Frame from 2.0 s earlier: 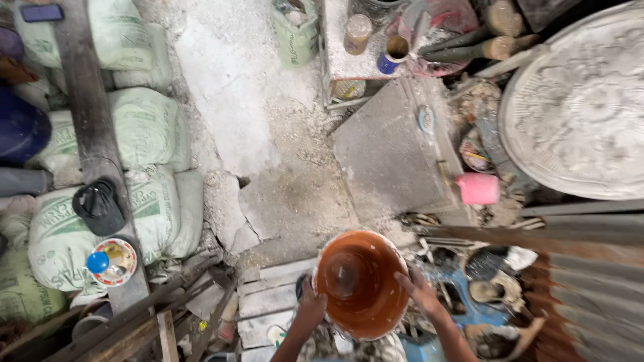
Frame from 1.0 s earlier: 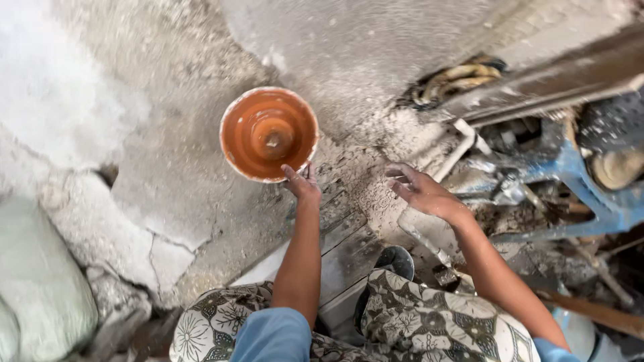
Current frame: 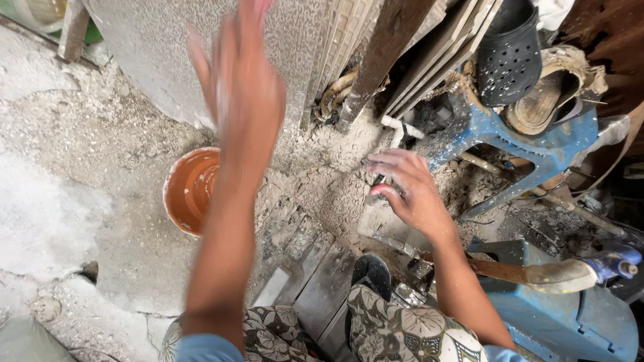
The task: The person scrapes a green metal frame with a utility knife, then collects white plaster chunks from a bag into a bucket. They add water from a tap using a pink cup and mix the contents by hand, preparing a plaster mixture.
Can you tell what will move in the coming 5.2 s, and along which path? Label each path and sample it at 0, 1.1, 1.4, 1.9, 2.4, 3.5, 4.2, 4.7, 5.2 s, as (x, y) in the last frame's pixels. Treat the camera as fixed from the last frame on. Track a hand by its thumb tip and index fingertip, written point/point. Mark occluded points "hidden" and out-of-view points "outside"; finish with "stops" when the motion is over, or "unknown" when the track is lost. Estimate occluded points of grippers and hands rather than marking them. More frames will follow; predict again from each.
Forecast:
right hand: (372, 189)/(369, 169) (394, 162)/(377, 143) (394, 161)/(377, 143) (398, 160)/(379, 144) stops

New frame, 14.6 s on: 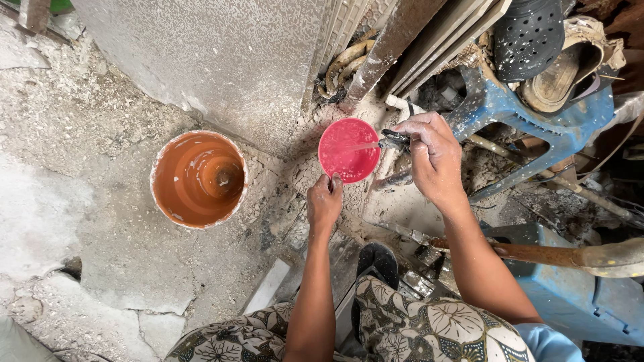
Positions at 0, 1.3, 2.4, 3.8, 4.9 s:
pink cup with handle: (349, 150) (213, 189) (112, 237) (348, 137) (343, 141)
black tap handle: (395, 136) (431, 147) (431, 147) (400, 131) (393, 126)
left hand: (336, 178)/(337, 189) (228, 222)/(231, 232) (166, 251)/(160, 261) (343, 176)/(334, 177) (330, 173)/(328, 180)
right hand: (423, 142)/(398, 130) (264, 179)/(261, 175) (247, 193)/(256, 188) (390, 132)/(424, 128) (417, 129)/(393, 116)

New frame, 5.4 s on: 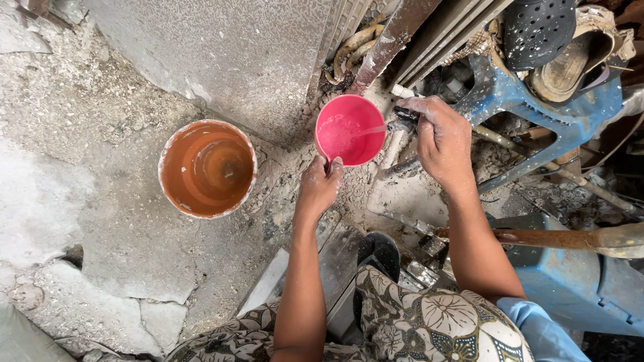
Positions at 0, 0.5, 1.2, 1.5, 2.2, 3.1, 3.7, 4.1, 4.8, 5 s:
pink cup with handle: (350, 130) (349, 131) (350, 132) (349, 133) (347, 134) (348, 135) (348, 136) (349, 136) (324, 132) (285, 137)
black tap handle: (406, 113) (407, 113) (407, 112) (406, 113) (405, 112) (406, 113) (404, 124) (401, 123) (426, 133) (426, 133)
left hand: (336, 161)/(334, 171) (335, 161)/(334, 173) (336, 161)/(333, 172) (335, 164)/(336, 175) (333, 162)/(333, 174) (333, 163)/(333, 176) (334, 163)/(334, 177) (335, 164)/(334, 177) (318, 166)/(311, 176) (288, 171)/(283, 183)
right hand: (430, 118)/(407, 103) (430, 119)/(407, 105) (431, 120)/(407, 104) (430, 121)/(406, 104) (430, 120)/(406, 104) (431, 120)/(407, 105) (428, 122)/(406, 117) (432, 126)/(414, 133) (432, 163)/(424, 175) (349, 181)/(347, 188)

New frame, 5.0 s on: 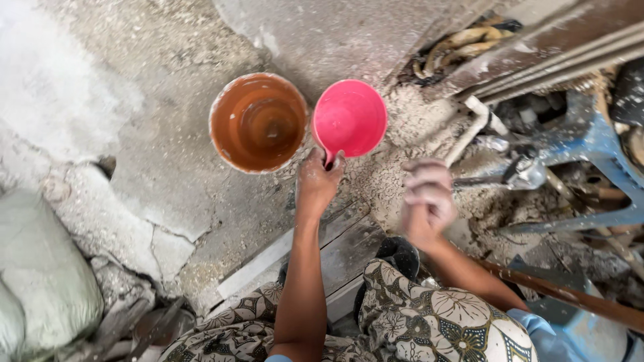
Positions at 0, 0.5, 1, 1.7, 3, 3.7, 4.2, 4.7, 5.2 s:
orange plastic bucket: (259, 123) (259, 123) (259, 123) (259, 123) (259, 123) (246, 132) (36, 259) hidden hidden
pink cup with handle: (350, 119) (206, 142) (124, 128) (351, 93) hidden hidden outside outside hidden
left hand: (342, 154)/(332, 165) (232, 171)/(226, 179) (189, 171)/(183, 176) (335, 142)/(326, 133) outside (210, 131)/(206, 138) outside unknown
right hand: (410, 187)/(407, 194) (297, 173)/(295, 163) (292, 159)/(288, 151) (440, 183)/(434, 166) (430, 210)/(424, 193) (264, 111)/(272, 114) (119, 121)/(116, 111) unknown

